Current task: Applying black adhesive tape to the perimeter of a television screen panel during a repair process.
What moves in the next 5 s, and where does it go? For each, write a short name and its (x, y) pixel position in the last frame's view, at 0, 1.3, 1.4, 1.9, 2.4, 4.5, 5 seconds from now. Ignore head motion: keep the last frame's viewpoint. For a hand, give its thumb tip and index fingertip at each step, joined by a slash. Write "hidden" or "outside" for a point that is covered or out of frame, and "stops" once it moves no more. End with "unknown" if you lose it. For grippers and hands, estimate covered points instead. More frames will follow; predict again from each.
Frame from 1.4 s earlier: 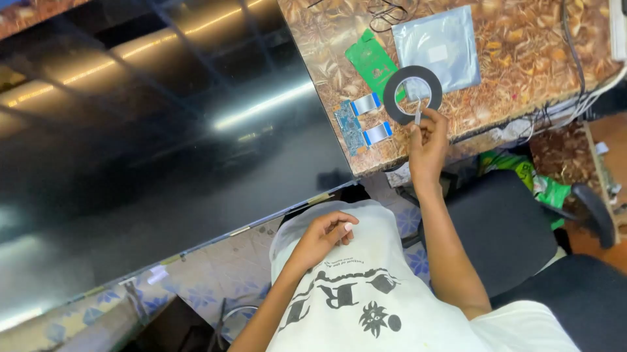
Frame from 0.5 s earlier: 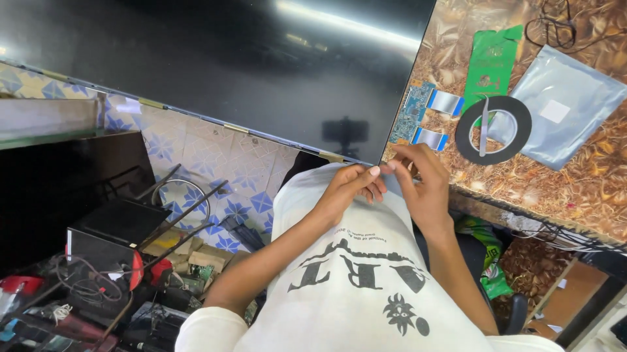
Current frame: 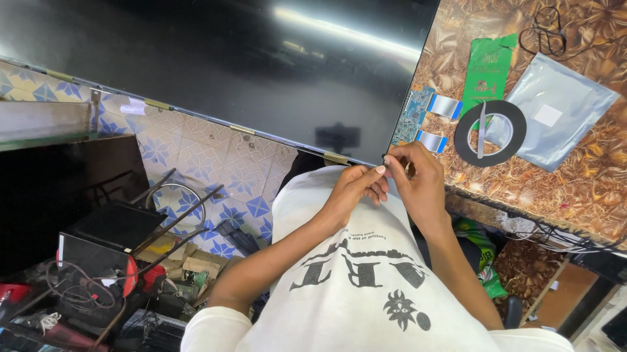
right hand: (387, 157)/(390, 155) (388, 154)/(389, 158) (390, 154)/(392, 159) (388, 155)/(392, 161) (402, 144)/(402, 151) unknown

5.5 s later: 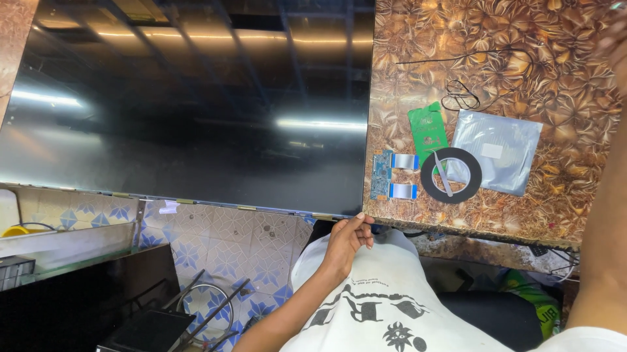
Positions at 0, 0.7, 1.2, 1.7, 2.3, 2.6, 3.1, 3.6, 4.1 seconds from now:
left hand: (361, 214)/(373, 222) (360, 211)/(372, 221) (353, 208)/(367, 221) (353, 211)/(365, 224) (355, 210)/(366, 224) (356, 209)/(366, 223) (357, 213)/(368, 221) (359, 218)/(366, 224) (358, 222)/(360, 227)
right hand: (598, 26)/(581, 34) (406, 100)/(384, 69) (379, 61)/(366, 19) (373, 33)/outside (384, 79)/(370, 44) (384, 124)/(365, 92) (379, 186)/(357, 157) (381, 219)/(356, 194) (390, 232)/(357, 208)

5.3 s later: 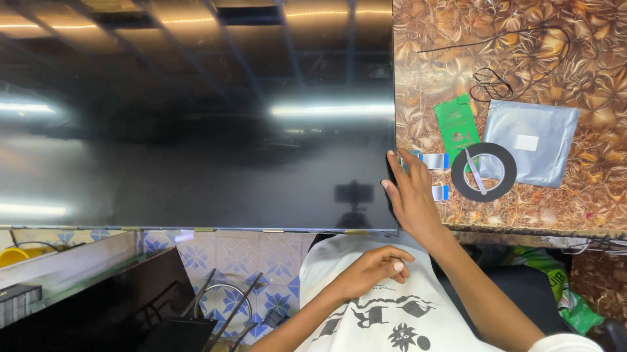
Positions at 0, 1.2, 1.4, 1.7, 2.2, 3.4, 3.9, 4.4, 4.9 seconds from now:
left hand: (400, 263)/(411, 261) (325, 30)/(337, 32) outside outside outside outside outside outside outside
right hand: (386, 182)/(389, 153) outside outside outside outside outside outside outside outside

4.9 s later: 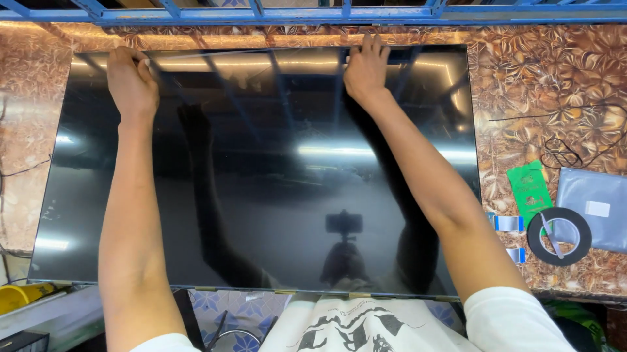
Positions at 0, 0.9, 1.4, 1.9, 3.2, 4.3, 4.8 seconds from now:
long clear tape backing strip: (230, 54) (224, 57) (224, 59) (211, 63) hidden hidden hidden
left hand: (139, 62)/(142, 62) (146, 75)/(148, 74) (141, 74)/(146, 75) (135, 74)/(139, 75) unknown
right hand: (352, 61)/(357, 49) (438, 60)/(432, 41) (390, 56)/(397, 44) (296, 67)/(296, 46) (308, 59)/(315, 52) (216, 66)/(230, 59) (175, 64)/(182, 53)

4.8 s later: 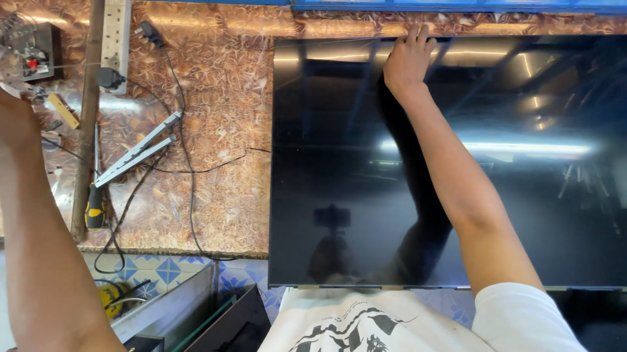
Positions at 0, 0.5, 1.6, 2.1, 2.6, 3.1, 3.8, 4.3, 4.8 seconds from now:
right hand: (397, 53)/(406, 40) (399, 44)/(405, 38) (405, 41)/(409, 29) (381, 46)/(387, 31) (324, 53)/(328, 31) (300, 49)/(303, 32) (293, 46)/(286, 32) (294, 46)/(291, 37) (297, 45)/(294, 35)

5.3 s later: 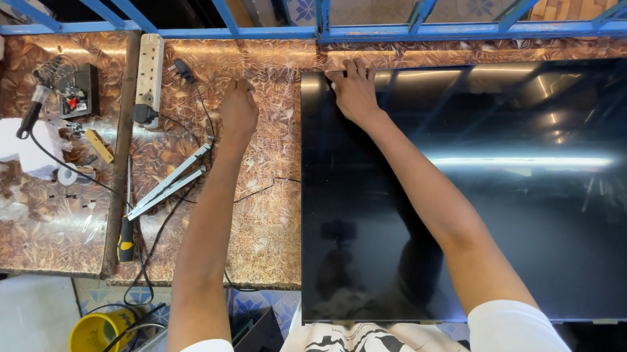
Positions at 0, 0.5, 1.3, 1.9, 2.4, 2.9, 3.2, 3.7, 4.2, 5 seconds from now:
long clear tape backing strip: (274, 74) (288, 97) (292, 96) (288, 94) (290, 94) (292, 93) (293, 95) (291, 100) (295, 82) (304, 74)
left hand: (246, 92)/(252, 90) (264, 108)/(269, 105) (268, 113)/(273, 106) (270, 114)/(275, 108) (273, 113)/(276, 108) (275, 111)/(278, 107) (273, 117)/(279, 107) (271, 119)/(272, 100) (292, 84)/(293, 92) (299, 72)/(300, 77)
right hand: (339, 85)/(328, 74) (384, 83)/(373, 71) (462, 78)/(451, 66) (544, 76)/(537, 63) (598, 70)/(592, 58) (625, 69)/(623, 58) (585, 76)/(597, 65) (447, 79)/(451, 73) (344, 84)/(339, 76) (331, 78)/(310, 70)

